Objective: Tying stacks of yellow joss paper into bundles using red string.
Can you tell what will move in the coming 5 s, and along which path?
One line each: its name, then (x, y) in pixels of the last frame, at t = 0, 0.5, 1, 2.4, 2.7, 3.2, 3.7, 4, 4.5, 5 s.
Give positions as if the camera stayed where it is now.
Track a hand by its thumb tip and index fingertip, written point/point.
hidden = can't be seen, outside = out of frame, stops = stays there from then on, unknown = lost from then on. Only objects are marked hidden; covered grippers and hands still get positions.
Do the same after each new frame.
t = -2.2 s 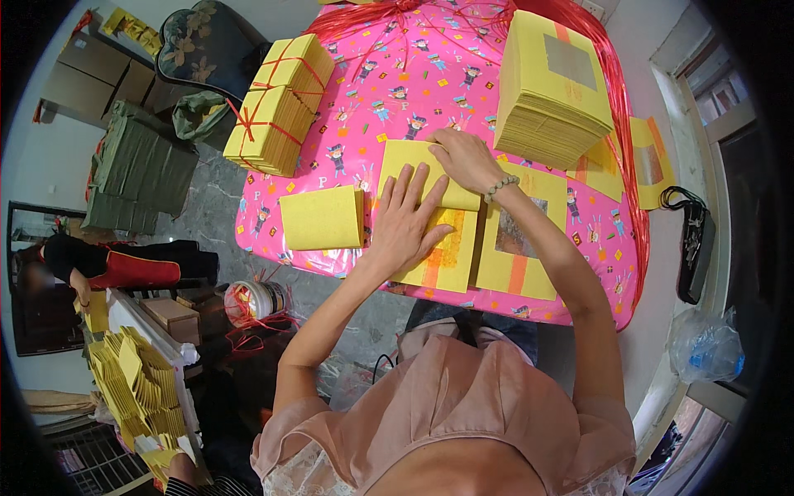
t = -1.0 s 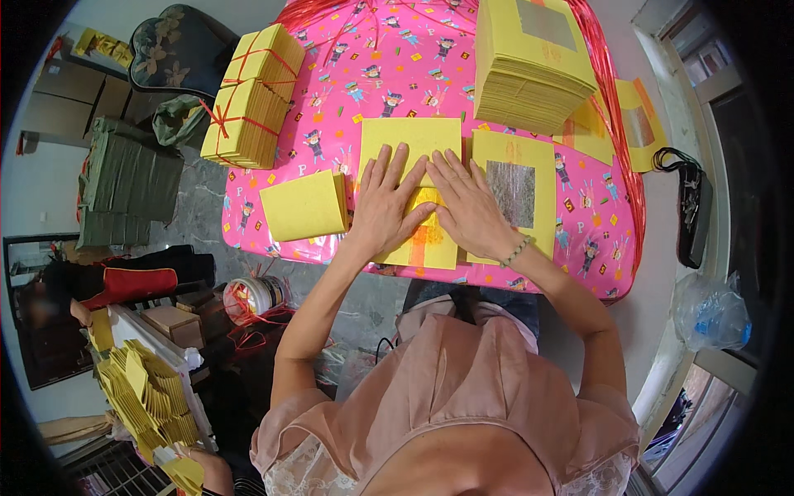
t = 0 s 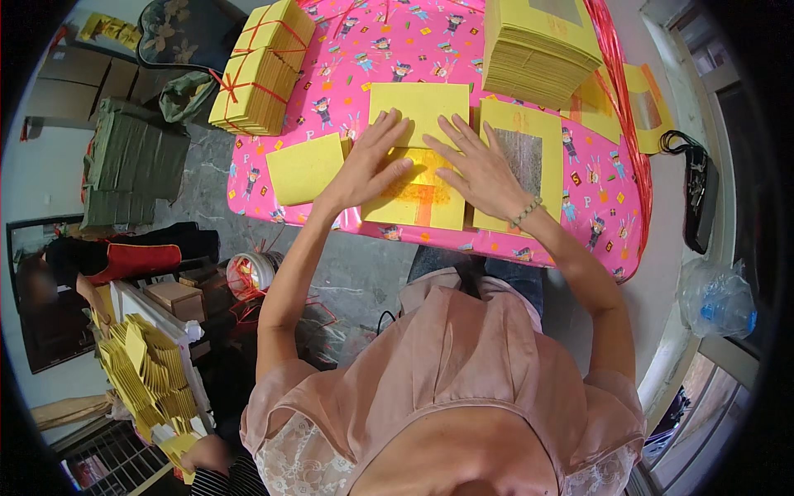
yellow joss paper with gold foil: (419, 117) (416, 112) (324, 142) (312, 172) (313, 173) (306, 169) stops
yellow joss paper with gold foil: (418, 180) (418, 180) (418, 180) (418, 180) (418, 180) (405, 167) (413, 164) (411, 157) (418, 130) (416, 112)
left hand: (409, 164)/(406, 120) (377, 123)/(362, 122) (295, 154)/(289, 138) (292, 188)/(288, 170) (299, 191)/(304, 174) (335, 181)/(309, 160) (382, 202)/(375, 169) (402, 212)/(410, 189) (415, 176)/(413, 136) (448, 176)/(437, 119)
right hand: (439, 172)/(427, 135) (442, 143)/(442, 128) (458, 169)/(453, 153) (464, 206)/(461, 188) (453, 232)/(453, 211) (451, 219)/(452, 214) (453, 209)/(453, 209) (450, 212)/(452, 202) (458, 134)/(461, 124) (448, 86)/(455, 80)

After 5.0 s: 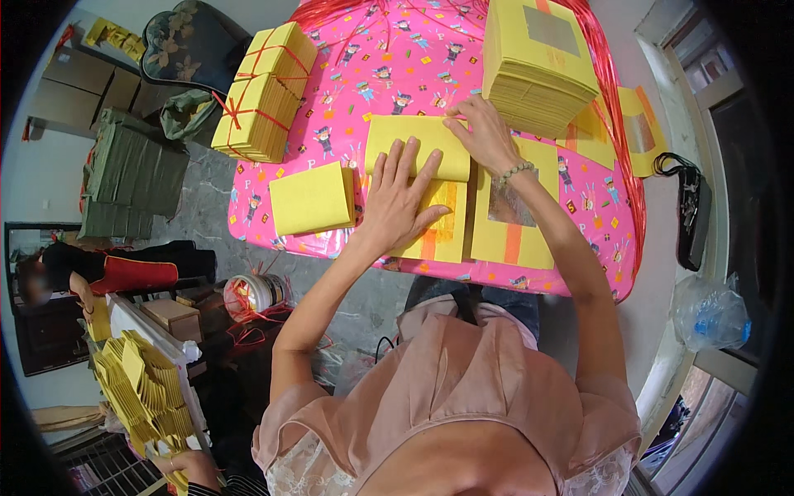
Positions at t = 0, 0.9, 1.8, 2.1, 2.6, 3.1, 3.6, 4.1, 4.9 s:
yellow joss paper with gold foil: (418, 148) (419, 149) (421, 149) (422, 152) (422, 152) (426, 145) (418, 174) (414, 198) (296, 204)
left hand: (448, 208)/(438, 152) (448, 203)/(437, 153) (450, 208)/(435, 156) (435, 212)/(420, 156) (418, 201)/(411, 156) (377, 151)/(353, 133) (380, 178)/(370, 150) (374, 198)/(367, 172) (276, 198)/(264, 177)
right hand: (448, 118)/(454, 112) (425, 122)/(429, 120) (451, 208)/(441, 167) (448, 211)/(437, 170) (443, 204)/(434, 166) (444, 172)/(443, 158) (460, 194)/(468, 162) (460, 189)/(467, 170) (451, 208)/(453, 184)

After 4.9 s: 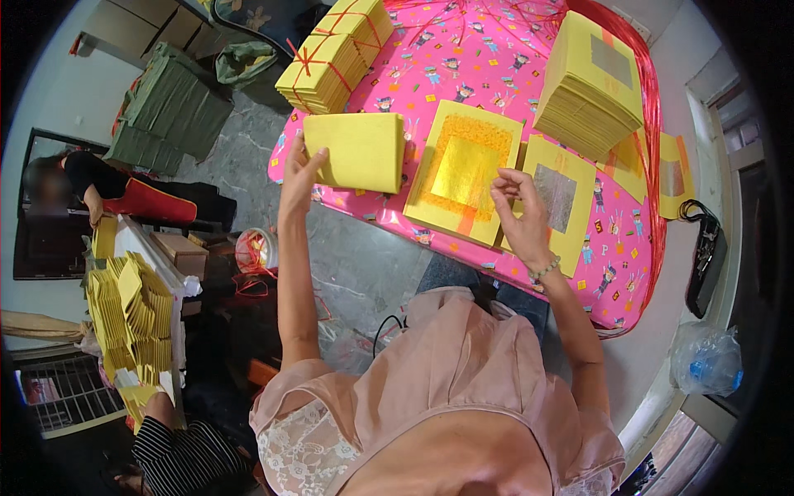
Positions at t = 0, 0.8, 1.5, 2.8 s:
left hand: (328, 148)/(320, 126) (338, 157)/(322, 136) (379, 170)/(361, 145) (449, 228)/(455, 206)
right hand: (493, 193)/(499, 172) (490, 213)/(494, 192) (474, 242)/(480, 211) (480, 222)/(484, 223)

